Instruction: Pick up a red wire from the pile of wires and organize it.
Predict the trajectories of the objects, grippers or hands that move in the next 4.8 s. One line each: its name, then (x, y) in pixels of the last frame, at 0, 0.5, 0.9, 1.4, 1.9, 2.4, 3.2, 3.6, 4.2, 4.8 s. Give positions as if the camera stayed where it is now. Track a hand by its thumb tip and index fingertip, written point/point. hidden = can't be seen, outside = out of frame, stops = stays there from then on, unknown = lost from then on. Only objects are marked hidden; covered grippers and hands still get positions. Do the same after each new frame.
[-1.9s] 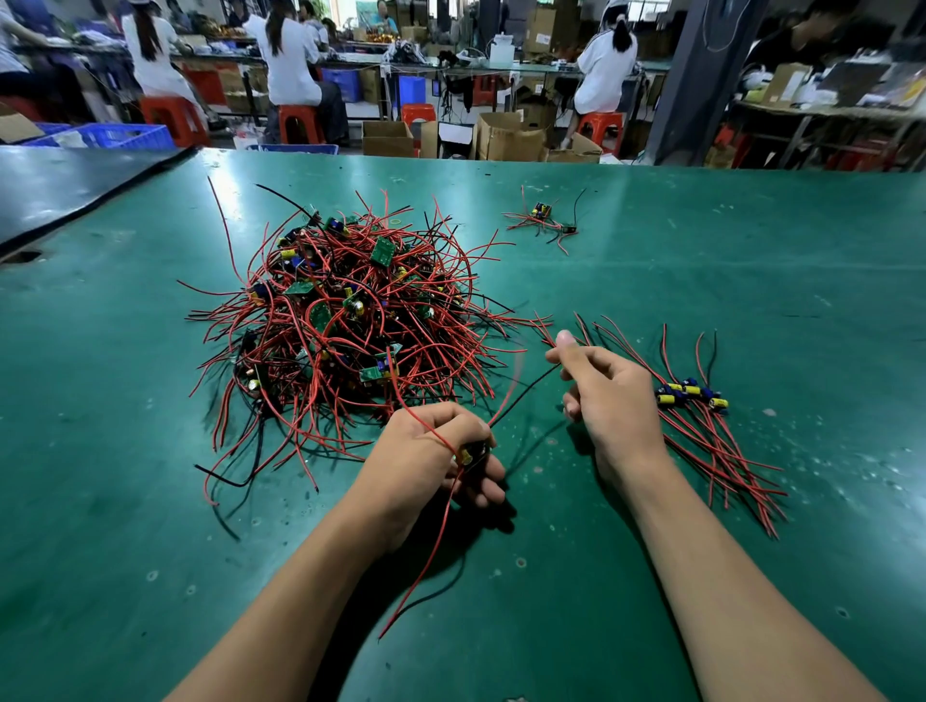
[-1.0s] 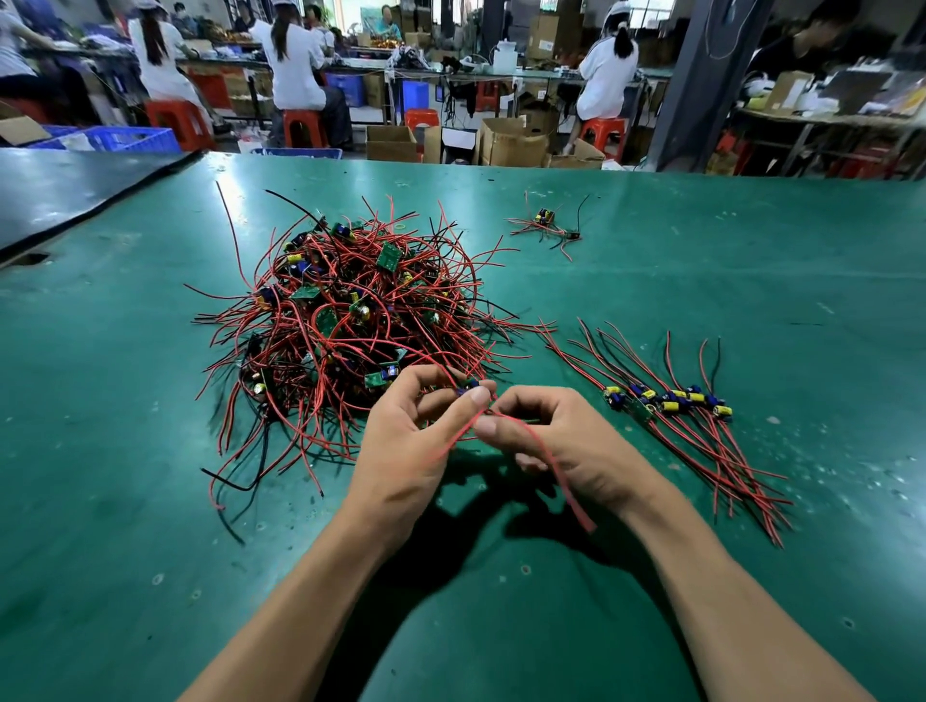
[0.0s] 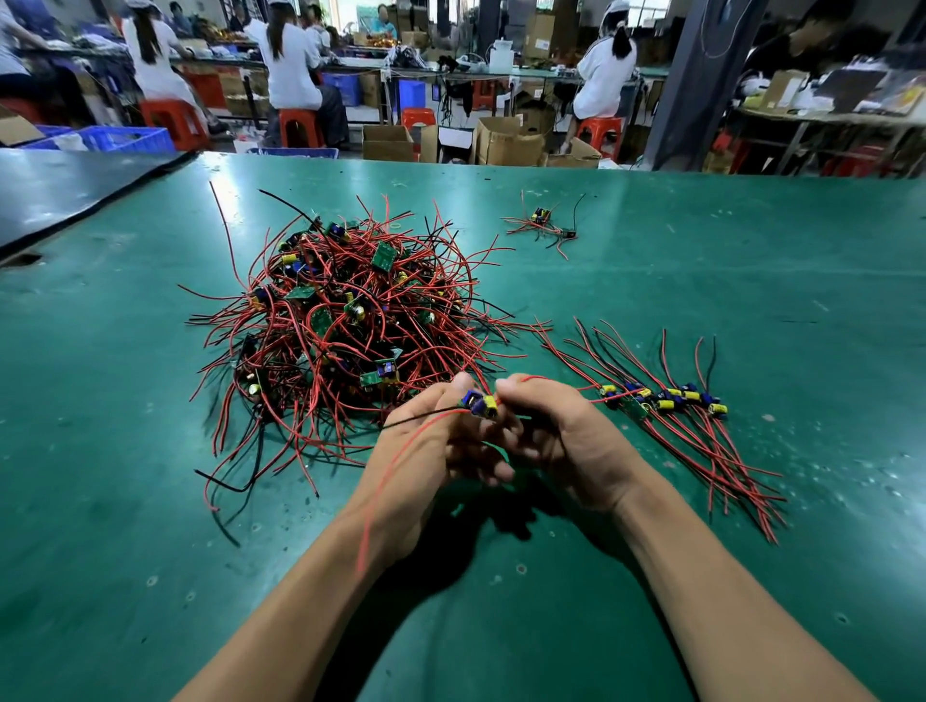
small circuit board with red and black wires: (482, 404) (502, 451) (512, 454) (498, 445) (499, 445) (495, 447) (498, 448) (501, 456) (500, 460) (491, 459)
left hand: (479, 382)/(497, 404) (493, 432)/(498, 425) (495, 440)/(516, 447) (494, 428)/(504, 428) (507, 438)/(504, 436) (508, 425)/(494, 432) (491, 422)/(517, 427) (494, 438)/(513, 441) (500, 434)/(513, 447) (495, 440)/(508, 453)
right hand: (494, 385)/(508, 405) (486, 401)/(477, 403) (494, 405)/(473, 412) (479, 403)/(473, 410) (483, 389)/(471, 405) (482, 382)/(482, 408) (480, 406)/(462, 412) (482, 406)/(478, 418) (486, 417)/(473, 421) (509, 380)/(497, 384)

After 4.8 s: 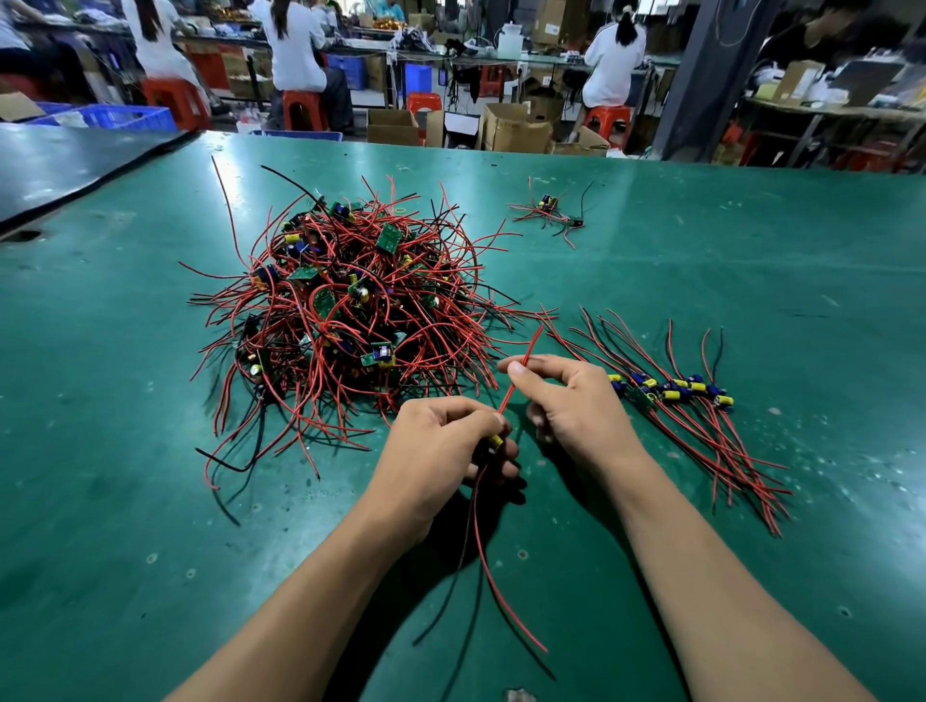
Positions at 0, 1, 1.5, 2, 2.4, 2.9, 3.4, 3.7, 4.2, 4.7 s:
small circuit board with red and black wires: (492, 444) (478, 443) (483, 446) (487, 438) (491, 440) (481, 436) (489, 443) (494, 446) (501, 436) (542, 390)
left hand: (497, 425)/(510, 438) (491, 411)/(507, 424) (498, 412)/(508, 426) (500, 410)/(509, 428) (506, 414)/(513, 433) (494, 406)/(499, 425) (509, 414)/(513, 433) (513, 414)/(520, 430) (492, 422)/(504, 403) (467, 365)/(503, 366)
right hand: (512, 365)/(499, 370) (488, 382)/(495, 394) (485, 382)/(471, 402) (515, 351)/(502, 372) (544, 337)/(526, 354) (502, 360)/(490, 379) (553, 340)/(546, 353) (565, 344)/(578, 356) (561, 319)/(522, 367) (518, 385)/(527, 369)

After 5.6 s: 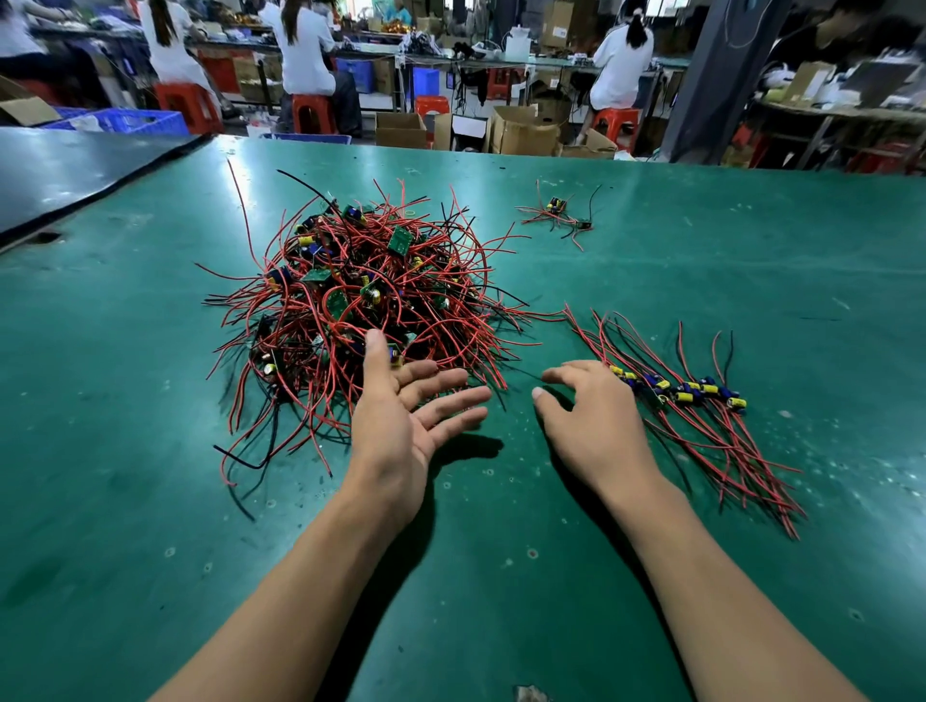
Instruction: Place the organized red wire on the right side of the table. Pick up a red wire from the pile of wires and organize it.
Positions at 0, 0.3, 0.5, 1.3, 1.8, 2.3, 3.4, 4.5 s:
small circuit board with red and black wires: (392, 355) (401, 358) (403, 351) (508, 382) (553, 376) (517, 401) (509, 444) (490, 445)
left hand: (374, 333)/(431, 369) (392, 351)/(423, 367) (394, 334)/(421, 362) (482, 370)/(481, 401) (470, 373)/(475, 387) (504, 390)/(491, 388) (518, 404)/(515, 419) (500, 410)/(511, 427)
right hand: (534, 390)/(541, 379) (520, 385)/(516, 387) (521, 384)/(517, 388) (506, 372)/(495, 371) (543, 347)/(523, 363) (504, 371)/(495, 376) (506, 383)/(518, 379) (485, 387)/(501, 409)

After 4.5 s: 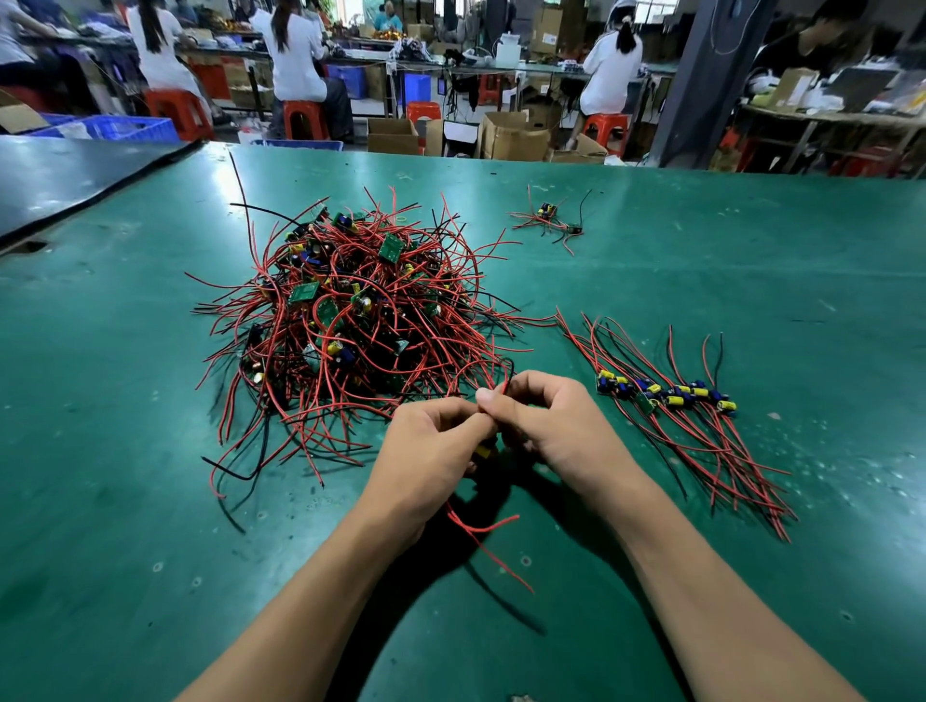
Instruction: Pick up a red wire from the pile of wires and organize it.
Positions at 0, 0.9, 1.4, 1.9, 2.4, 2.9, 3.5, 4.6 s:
small circuit board with red and black wires: (482, 452) (482, 457) (480, 454) (469, 458) stops
right hand: (476, 394)/(492, 416) (533, 351)/(513, 365) (548, 346)/(542, 359) (478, 385)/(470, 403) (504, 354)/(488, 382) (538, 346)/(533, 359) (562, 346)/(555, 376) (537, 346)/(544, 366)

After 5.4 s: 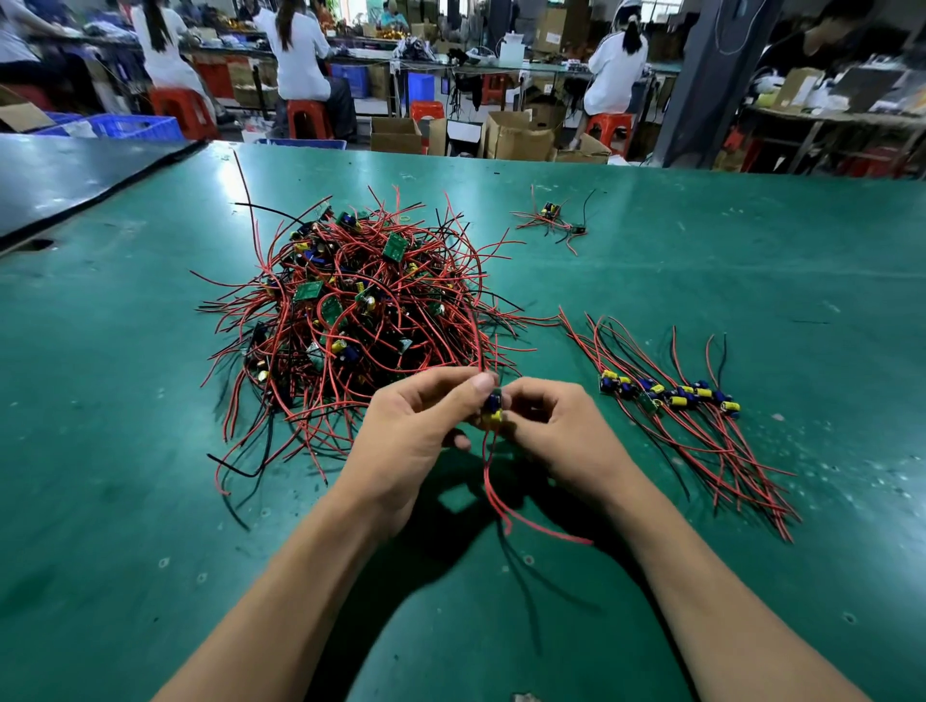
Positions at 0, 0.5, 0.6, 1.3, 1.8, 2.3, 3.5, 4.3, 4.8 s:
small circuit board with red and black wires: (492, 407) (478, 355) (486, 351) (495, 399) (511, 433) (504, 442) (493, 462) (492, 470) (472, 454)
left hand: (489, 384)/(497, 383) (465, 359)/(466, 353) (477, 371)/(470, 352) (486, 385)/(504, 394) (515, 434)/(516, 418) (517, 418)/(523, 428) (505, 440)/(515, 458) (504, 442)/(518, 448) (492, 423)/(496, 439)
right hand: (478, 412)/(483, 419) (486, 367)/(477, 407) (496, 359)/(481, 401) (496, 385)/(494, 401) (512, 373)/(509, 390) (500, 375)/(495, 387) (520, 364)/(509, 382) (526, 363)/(512, 369) (482, 409)/(475, 404)

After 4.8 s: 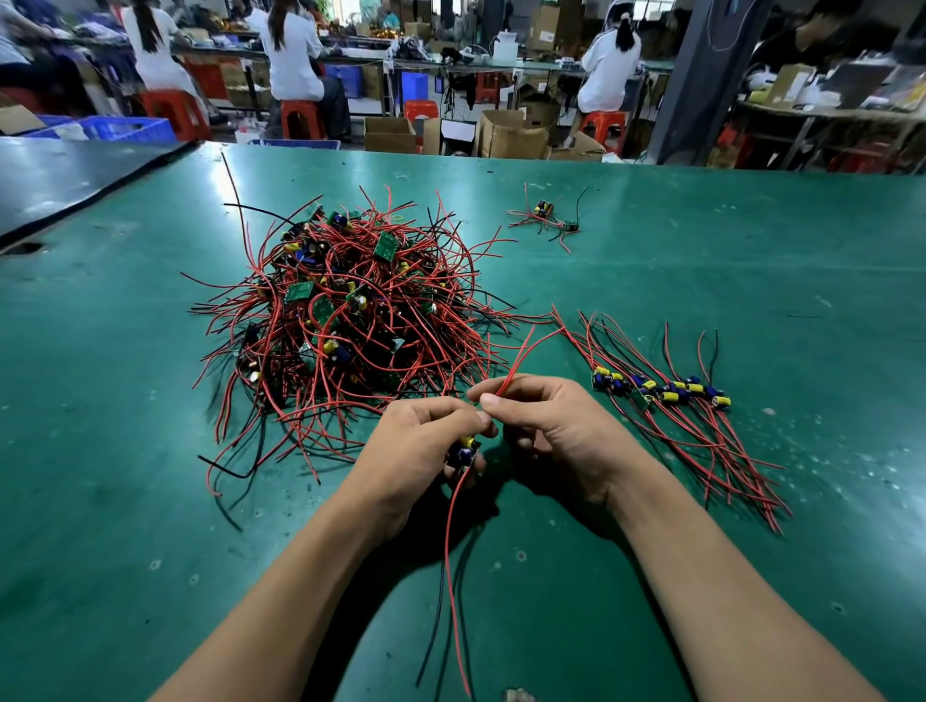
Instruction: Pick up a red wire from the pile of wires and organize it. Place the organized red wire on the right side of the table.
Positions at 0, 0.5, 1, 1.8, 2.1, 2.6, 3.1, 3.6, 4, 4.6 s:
small circuit board with red and black wires: (464, 452) (465, 457) (465, 454) (465, 453) (464, 452) (470, 465) (490, 445) (531, 404) (564, 388) (610, 365)
left hand: (484, 420)/(488, 436) (492, 426)/(496, 442) (493, 424)/(497, 441) (487, 416)/(496, 432) (489, 419)/(492, 439) (504, 435)/(505, 456) (449, 363)/(506, 414) (446, 361)/(494, 379) (444, 394)/(449, 385) (442, 419)/(435, 396)
right hand: (474, 407)/(467, 402) (508, 370)/(511, 378) (536, 352)/(533, 358) (475, 395)/(470, 414) (486, 386)/(499, 408) (541, 352)/(546, 370) (531, 337)/(512, 372) (516, 377)/(529, 362) (534, 381)/(539, 363) (532, 393)/(538, 384)

